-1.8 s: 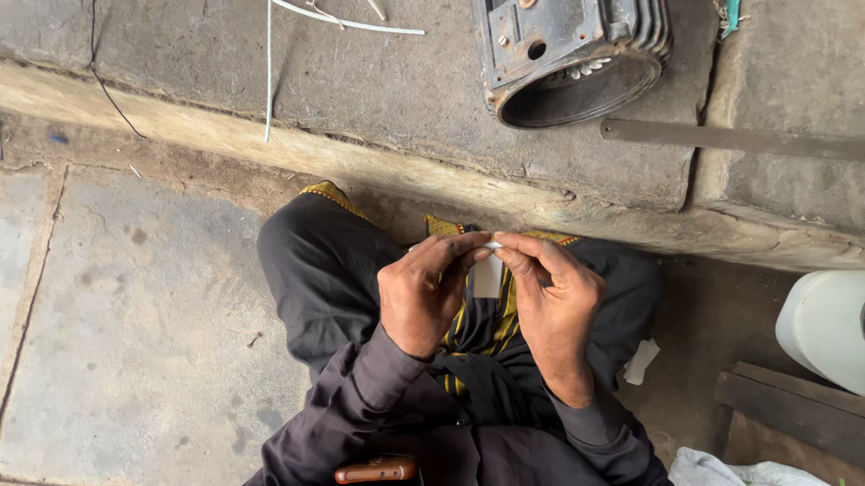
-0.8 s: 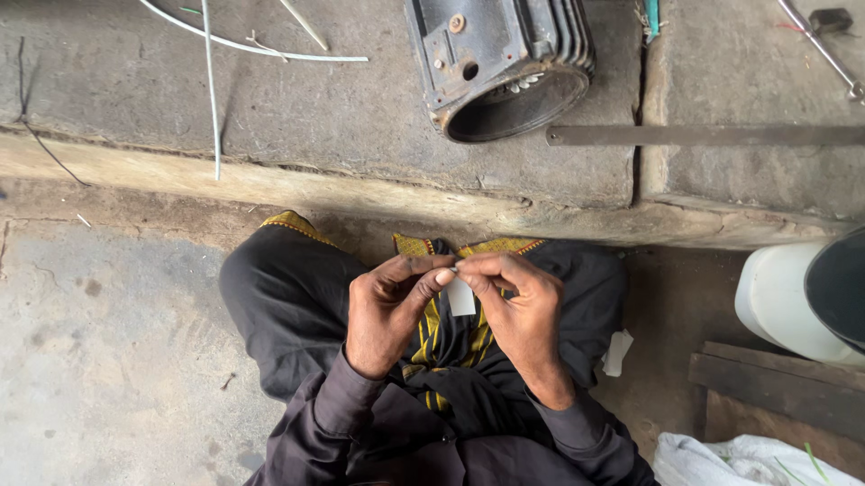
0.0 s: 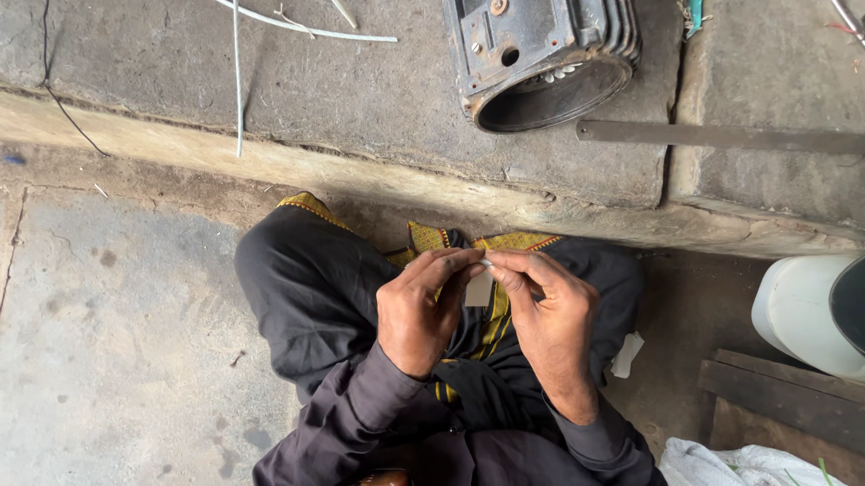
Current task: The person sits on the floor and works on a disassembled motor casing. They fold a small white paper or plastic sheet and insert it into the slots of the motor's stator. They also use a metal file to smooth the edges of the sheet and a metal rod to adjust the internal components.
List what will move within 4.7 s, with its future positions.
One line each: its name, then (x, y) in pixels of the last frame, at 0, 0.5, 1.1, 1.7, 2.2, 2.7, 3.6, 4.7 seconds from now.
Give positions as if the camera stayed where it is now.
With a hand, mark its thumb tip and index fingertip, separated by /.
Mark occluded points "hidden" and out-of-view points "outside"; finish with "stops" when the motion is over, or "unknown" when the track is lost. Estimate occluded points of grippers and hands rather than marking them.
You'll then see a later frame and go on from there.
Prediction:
small white insulation sheet: (478, 285) (488, 297) (476, 289) (476, 288) (491, 293) (489, 296) (490, 293) (509, 294)
left hand: (474, 269)/(474, 251) (475, 269)/(472, 255) (467, 267)/(471, 255) (471, 267)/(469, 252) (477, 274)/(478, 253) (476, 272)/(477, 254) (482, 270)/(482, 252) (452, 255)/(463, 241)
right hand: (496, 264)/(496, 251) (495, 262)/(494, 253) (487, 268)/(488, 262) (494, 271)/(492, 253) (504, 263)/(506, 249) (503, 261)/(506, 251) (506, 261)/(510, 248) (524, 266)/(522, 254)

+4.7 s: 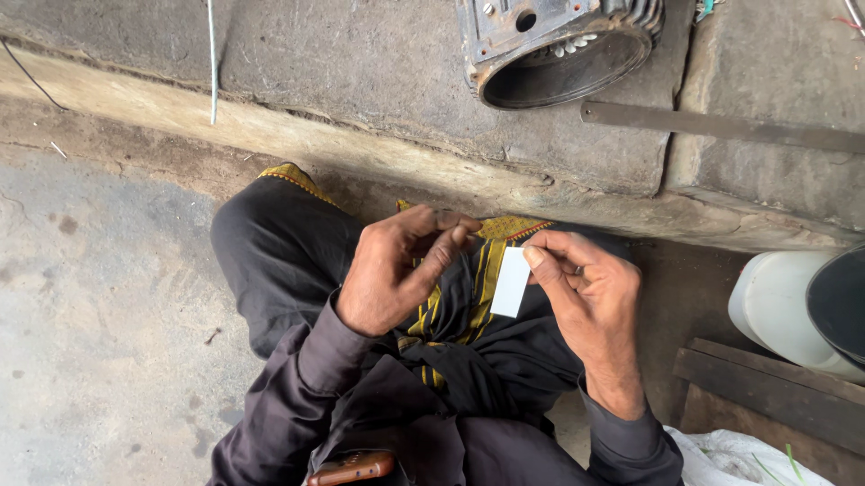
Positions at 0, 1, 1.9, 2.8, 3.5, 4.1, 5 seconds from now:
small white insulation sheet: (511, 282) (451, 286) (495, 257) (496, 271) (510, 141) (565, 95) (560, 61)
left hand: (458, 238)/(470, 224) (449, 264)/(449, 264) (492, 238)/(493, 226) (493, 251)/(494, 230) (515, 114)/(511, 106) (535, 96)/outside (511, 50)/outside
right hand: (529, 254)/(527, 241) (599, 263)/(578, 256) (509, 248)/(518, 218) (512, 256)/(519, 236) (531, 121)/(529, 111) (594, 94)/(596, 91) (598, 59)/(607, 54)

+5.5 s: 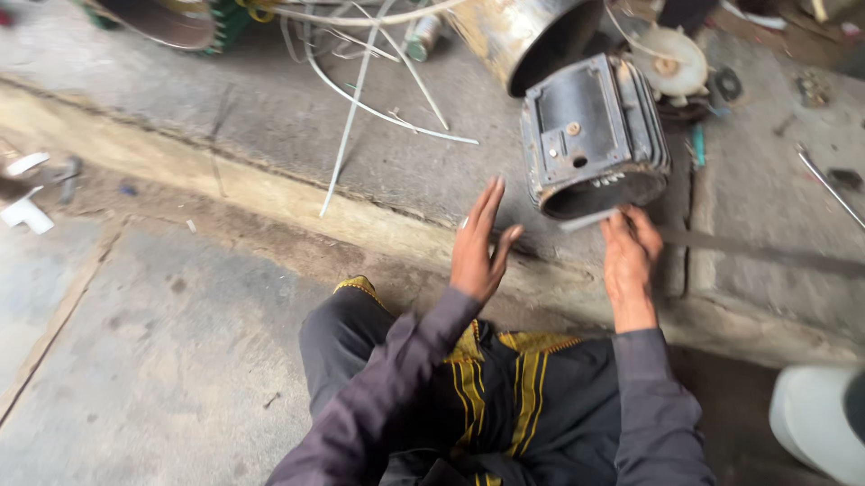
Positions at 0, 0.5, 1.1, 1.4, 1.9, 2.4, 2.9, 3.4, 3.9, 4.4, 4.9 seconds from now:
small white insulation sheet: (588, 220) (521, 351) (519, 358) (528, 361) (540, 359) (527, 347) (554, 369) (551, 359) (564, 267) (580, 246) (579, 245)
left hand: (521, 228)/(498, 182) (508, 343)/(506, 333) (510, 329)/(511, 321) (519, 338)/(518, 324) (526, 336)/(528, 323) (519, 334)/(519, 322) (537, 349)/(538, 331) (548, 340)/(544, 324) (564, 251)/(563, 241) (581, 229)/(581, 218) (580, 227)/(578, 217)
right hand: (615, 213)/(619, 204) (532, 336)/(529, 325) (529, 334)/(524, 329) (539, 335)/(537, 331) (547, 337)/(544, 335) (539, 336)/(537, 323) (569, 347)/(572, 343) (564, 342)/(564, 332) (578, 250)/(578, 240) (595, 228)/(597, 221) (595, 227)/(594, 220)

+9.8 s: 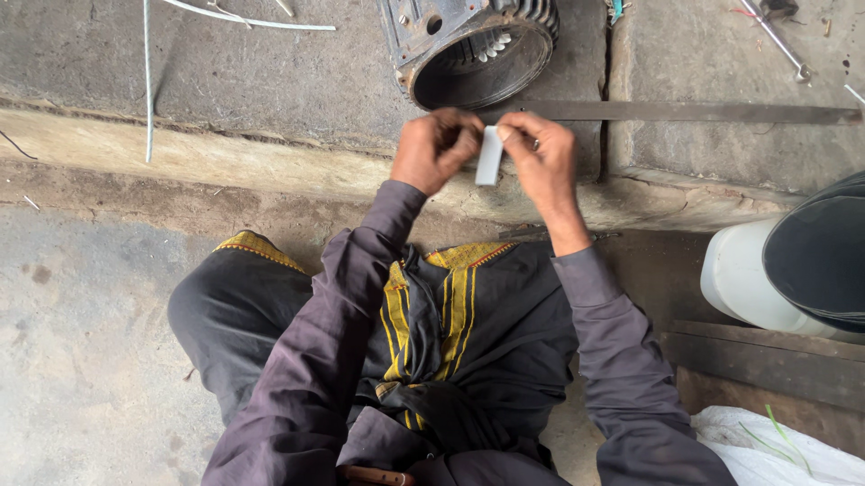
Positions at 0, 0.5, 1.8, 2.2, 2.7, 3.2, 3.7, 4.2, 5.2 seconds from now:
small white insulation sheet: (489, 155) (491, 162) (488, 213) (493, 230) (508, 224) (600, 25) (584, 1) (577, 2) (479, 250)
grey finned motor casing: (469, 45) (469, 45) (469, 45) (469, 45) (469, 45) (469, 45) outside outside (472, 5)
left hand: (474, 134)/(478, 129) (486, 135)/(487, 126) (486, 218)/(484, 210) (489, 266)/(460, 195) (424, 252)/(380, 220) (401, 78)/(363, 37) (387, 10)/outside outside (470, 261)/(464, 247)
right hand: (502, 131)/(499, 126) (504, 134)/(502, 130) (496, 218)/(494, 212) (514, 236)/(512, 228) (544, 213)/(541, 202) (628, 32)/(608, 7) (590, 10)/outside (581, 15)/outside (494, 242)/(488, 239)

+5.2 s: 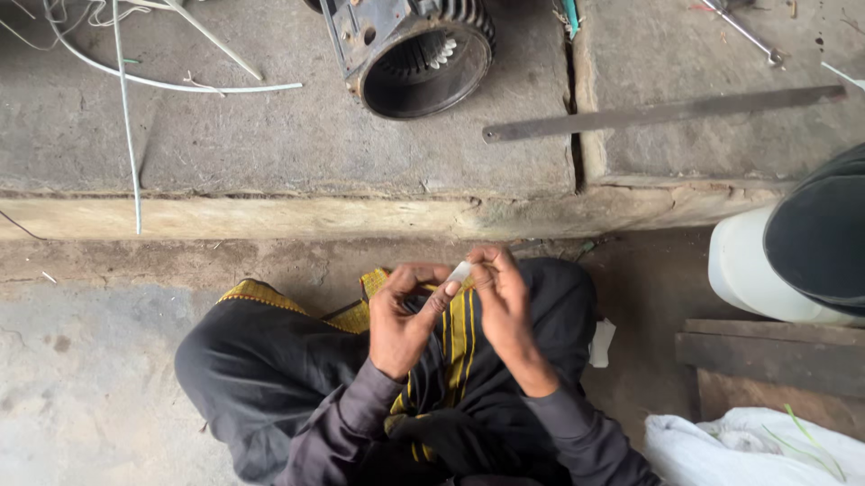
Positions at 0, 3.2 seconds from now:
small white insulation sheet: (459, 274) (321, 335)
left hand: (451, 286)/(444, 273) (314, 336)/(309, 333)
right hand: (474, 264)/(469, 261) (594, 37)/(638, 22)

